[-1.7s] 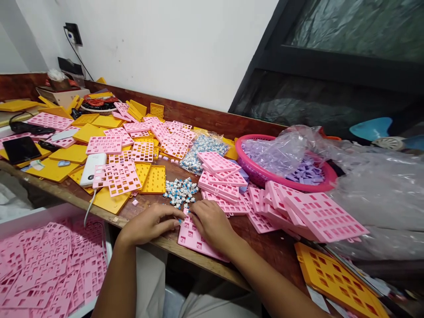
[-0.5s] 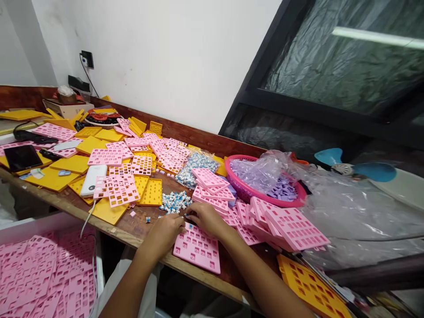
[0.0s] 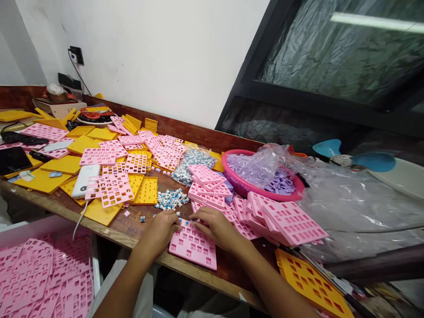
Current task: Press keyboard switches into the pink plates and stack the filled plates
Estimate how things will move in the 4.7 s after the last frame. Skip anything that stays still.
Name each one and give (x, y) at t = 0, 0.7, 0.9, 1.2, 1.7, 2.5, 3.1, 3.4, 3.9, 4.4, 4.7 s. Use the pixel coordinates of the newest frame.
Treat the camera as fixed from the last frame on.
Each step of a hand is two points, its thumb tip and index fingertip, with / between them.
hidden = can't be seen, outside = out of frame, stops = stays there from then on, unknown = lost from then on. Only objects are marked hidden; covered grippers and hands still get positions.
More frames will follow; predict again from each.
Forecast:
pink switch plate: (193, 244) (193, 243) (188, 243) (184, 242) stops
left hand: (178, 224)/(179, 230) (165, 222)/(167, 218) (166, 220)/(168, 217) (160, 214)/(161, 215) (170, 221)/(175, 224) (177, 225)/(177, 228) (168, 217)/(170, 217) (172, 206)/(173, 207) (172, 199)/(173, 200) (173, 203)/(178, 201) (174, 206)/(179, 202)
right hand: (193, 222)/(188, 218) (189, 225)/(191, 228) (185, 224)/(186, 227) (180, 215)/(173, 217) (190, 222)/(185, 222) (192, 226)/(188, 227) (190, 223)/(187, 225) (176, 212)/(172, 210) (191, 210)/(185, 211) (182, 209)/(178, 209) (194, 217)/(186, 210)

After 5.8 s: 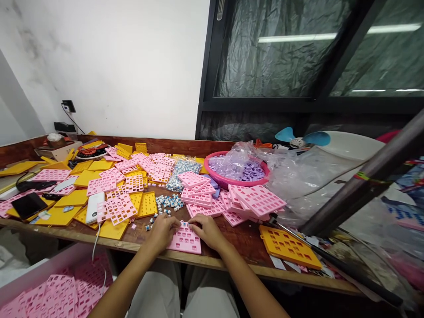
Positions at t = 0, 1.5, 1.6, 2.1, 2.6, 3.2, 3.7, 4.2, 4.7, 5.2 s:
left hand: (175, 226)/(179, 226) (179, 244)/(182, 235) (180, 244)/(183, 235) (155, 226)/(159, 224) (159, 222)/(161, 222) (167, 231)/(168, 234) (166, 227)/(169, 229) (168, 230)/(170, 232) (144, 229)/(145, 224) (143, 229)/(147, 223)
right hand: (190, 224)/(187, 224) (169, 216)/(166, 217) (167, 216)/(166, 218) (194, 227)/(189, 227) (194, 226)/(188, 226) (191, 237)/(188, 226) (167, 212)/(165, 211) (184, 224)/(181, 220) (184, 228)/(181, 228) (182, 234)/(180, 229)

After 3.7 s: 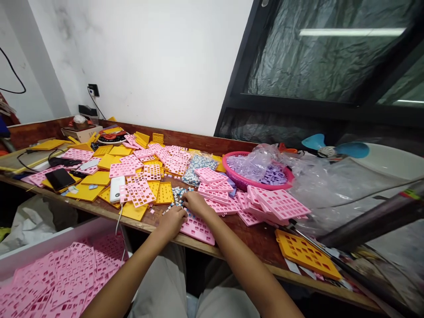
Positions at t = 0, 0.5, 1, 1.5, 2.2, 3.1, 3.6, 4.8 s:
left hand: (185, 217)/(188, 219) (187, 220)/(189, 222) (164, 216)/(165, 211) (164, 215)/(167, 210) (160, 212)/(161, 211) (196, 222)/(195, 223) (198, 222)/(196, 223) (170, 209)/(172, 209)
right hand: (185, 203)/(183, 202) (204, 216)/(201, 212) (203, 220)/(199, 220) (200, 225)/(198, 221) (172, 211)/(172, 211) (208, 221)/(207, 223) (208, 220)/(206, 222) (184, 215)/(181, 211)

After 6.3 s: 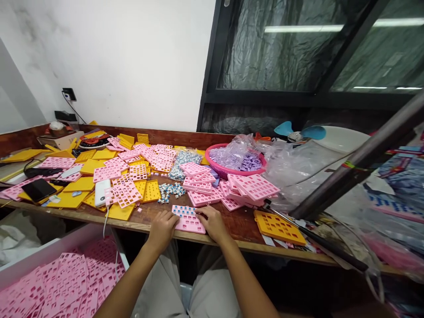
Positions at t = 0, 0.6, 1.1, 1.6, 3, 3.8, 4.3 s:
left hand: (177, 220)/(179, 220) (177, 219)/(178, 221) (164, 200)/(162, 202) (158, 211)/(165, 207) (171, 222)/(176, 225) (162, 199)/(161, 201) (170, 204)/(172, 201)
right hand: (198, 214)/(193, 213) (198, 212)/(194, 212) (188, 207)/(188, 207) (178, 197)/(174, 195) (183, 217)/(183, 219) (193, 202)/(191, 200) (202, 212)/(198, 214)

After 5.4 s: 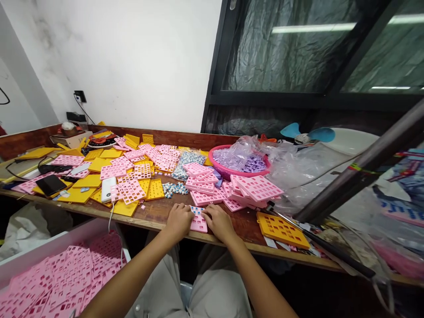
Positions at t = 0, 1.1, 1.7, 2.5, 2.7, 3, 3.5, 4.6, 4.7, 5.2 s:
left hand: (192, 219)/(194, 221) (166, 195)/(167, 196) (186, 211)/(191, 211) (190, 219)/(193, 220) (191, 219)/(192, 220) (191, 220)/(192, 223) (169, 197)/(172, 195) (183, 215)/(190, 217) (186, 221)/(192, 226) (185, 224)/(195, 221)
right hand: (204, 213)/(201, 215) (191, 200)/(190, 199) (199, 217)/(195, 216) (196, 216)/(195, 217) (196, 215)/(195, 217) (196, 216)/(195, 219) (190, 206)/(188, 206) (199, 222)/(195, 221) stops

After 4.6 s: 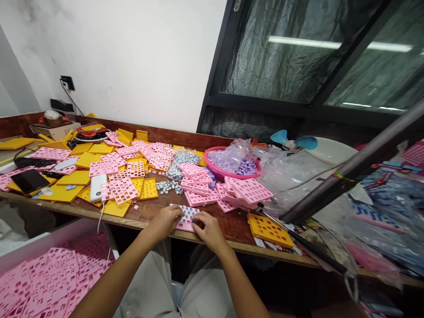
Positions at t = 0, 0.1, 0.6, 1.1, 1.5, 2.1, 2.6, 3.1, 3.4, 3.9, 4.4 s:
left hand: (179, 217)/(186, 219) (181, 223)/(187, 228) (181, 226)/(190, 223) (180, 227)/(194, 225) (183, 229)/(190, 227) (186, 249)/(191, 235) (160, 197)/(163, 195) (165, 195)/(164, 195) (159, 201)/(161, 199) (181, 221)/(182, 219) (196, 225)/(197, 226)
right hand: (195, 224)/(190, 223) (193, 223)/(190, 223) (196, 224)/(189, 222) (192, 222)/(186, 222) (193, 222)/(187, 223) (189, 222)/(185, 222) (187, 227)/(181, 224) (179, 203)/(174, 200) (167, 193)/(162, 193) (178, 195)/(175, 193) (198, 224)/(195, 219)

